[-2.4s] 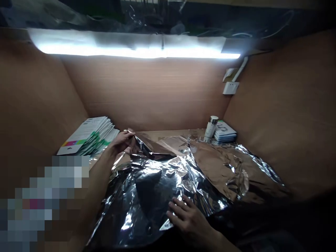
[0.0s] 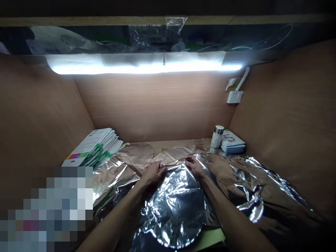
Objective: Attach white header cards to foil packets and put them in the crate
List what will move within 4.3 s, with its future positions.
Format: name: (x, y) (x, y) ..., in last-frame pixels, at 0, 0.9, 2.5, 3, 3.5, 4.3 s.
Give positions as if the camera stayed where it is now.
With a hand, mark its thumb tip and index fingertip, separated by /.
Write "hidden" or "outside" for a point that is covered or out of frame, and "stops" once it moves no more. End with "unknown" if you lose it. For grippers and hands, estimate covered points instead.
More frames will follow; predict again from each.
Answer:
silver foil balloon: (176, 203) (172, 195) (173, 207) (185, 199) (230, 198) (217, 188)
left hand: (165, 169)/(163, 164) (171, 162)/(172, 162) (157, 191)/(157, 186) (154, 179)/(155, 175) (212, 190)/(213, 173) (204, 203)/(217, 197)
right hand: (184, 161)/(186, 159) (183, 165)/(182, 159) (192, 247)/(184, 229) (200, 245)/(197, 236) (245, 200)/(246, 205) (227, 228)/(216, 214)

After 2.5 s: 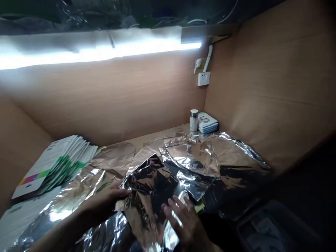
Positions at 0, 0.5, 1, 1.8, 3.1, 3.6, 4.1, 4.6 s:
silver foil balloon: (153, 200) (163, 189) (205, 174) (194, 169) (158, 194) (157, 220) (155, 198) (165, 195)
left hand: (133, 191)/(135, 185) (128, 181)/(129, 176) (189, 172)/(189, 157) (184, 185)/(196, 177) (134, 209)/(132, 195) outside/(152, 231) (135, 196)/(131, 208) (166, 208)/(166, 188)
right hand: (176, 227)/(166, 215) (181, 224)/(177, 218) (216, 172)/(218, 176) (204, 200)/(194, 192) (160, 215)/(153, 188) (183, 243)/(163, 220) (181, 185)/(183, 190) (176, 191)/(169, 178)

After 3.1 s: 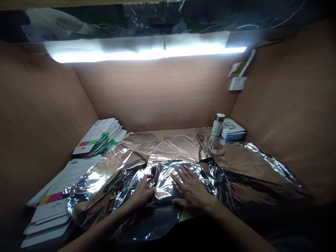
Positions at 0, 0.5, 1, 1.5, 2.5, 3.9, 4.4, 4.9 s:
silver foil balloon: (176, 182) (173, 203) (173, 184) (182, 185) (186, 193) hidden (163, 202) (224, 202)
white card sleeve with colored stripe: (66, 185) (66, 185) (66, 185) (66, 185) (66, 185) (64, 185) (151, 194) (161, 182)
left hand: (154, 188)/(153, 176) (150, 240)/(168, 209) (156, 178)/(151, 187) (181, 196)/(183, 180) (178, 184)/(185, 189) (47, 199)/(39, 201) (136, 218)/(143, 204) (141, 183)/(172, 169)
right hand: (177, 199)/(173, 175) (194, 230)/(179, 205) (198, 180)/(199, 185) (193, 184)/(188, 171) (202, 177)/(201, 164) unknown

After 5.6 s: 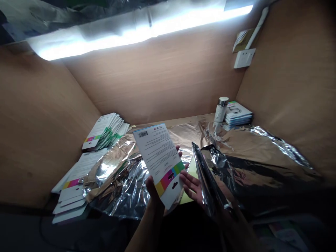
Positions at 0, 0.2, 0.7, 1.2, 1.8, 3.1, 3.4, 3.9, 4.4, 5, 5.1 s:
silver foil balloon: (209, 185) (213, 188) (186, 189) (190, 204) (174, 189) hidden hidden hidden hidden hidden hidden
white card sleeve with colored stripe: (160, 165) (159, 164) (160, 160) (151, 165) hidden (163, 182) (162, 181) (160, 177) (156, 166) stops
left hand: (149, 175)/(170, 150) (147, 176)/(171, 154) (170, 191)/(179, 175) (149, 173)/(165, 154) unknown
right hand: (202, 173)/(194, 168) (205, 179)/(196, 168) (192, 174)/(188, 172) (192, 191)/(188, 190) (181, 195)/(177, 178) (183, 204)/(186, 208) (181, 198)/(184, 199) (184, 190)/(181, 186) (208, 171)/(199, 169) (204, 190)/(196, 191) (202, 189)/(197, 189)

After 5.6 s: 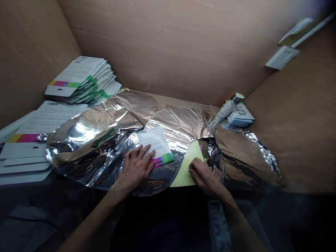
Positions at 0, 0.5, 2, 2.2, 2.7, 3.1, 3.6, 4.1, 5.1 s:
silver foil balloon: (244, 157) (244, 157) (230, 158) (232, 163) (229, 165) (218, 159) (230, 151) (190, 123) (153, 149)
left hand: (153, 162)/(155, 152) (153, 161)/(156, 153) (217, 191)/(223, 190) (237, 187)/(235, 181) (238, 143)/(231, 146) (222, 124)/(217, 120) (236, 126)/(235, 129) (200, 127)/(199, 129) (168, 198)/(167, 168)
right hand: (191, 169)/(191, 173) (162, 154)/(164, 157) (267, 122)/(260, 122) (290, 154)/(279, 153) (314, 199)/(306, 192) (248, 151)/(246, 139) (267, 131)/(267, 122) unknown

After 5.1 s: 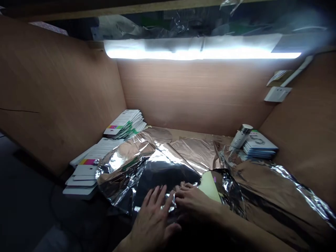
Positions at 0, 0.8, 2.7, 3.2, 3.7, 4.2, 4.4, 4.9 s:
silver foil balloon: (168, 178) (159, 158) (179, 195) (190, 191) (180, 189) (190, 185) (208, 170) (216, 184)
right hand: (177, 200)/(175, 194) (174, 129)/(181, 131) (231, 219)/(209, 206) (223, 216)/(212, 184) (181, 202)/(181, 183) (177, 226)/(173, 211) (210, 190)/(207, 195) (214, 221)/(212, 227)

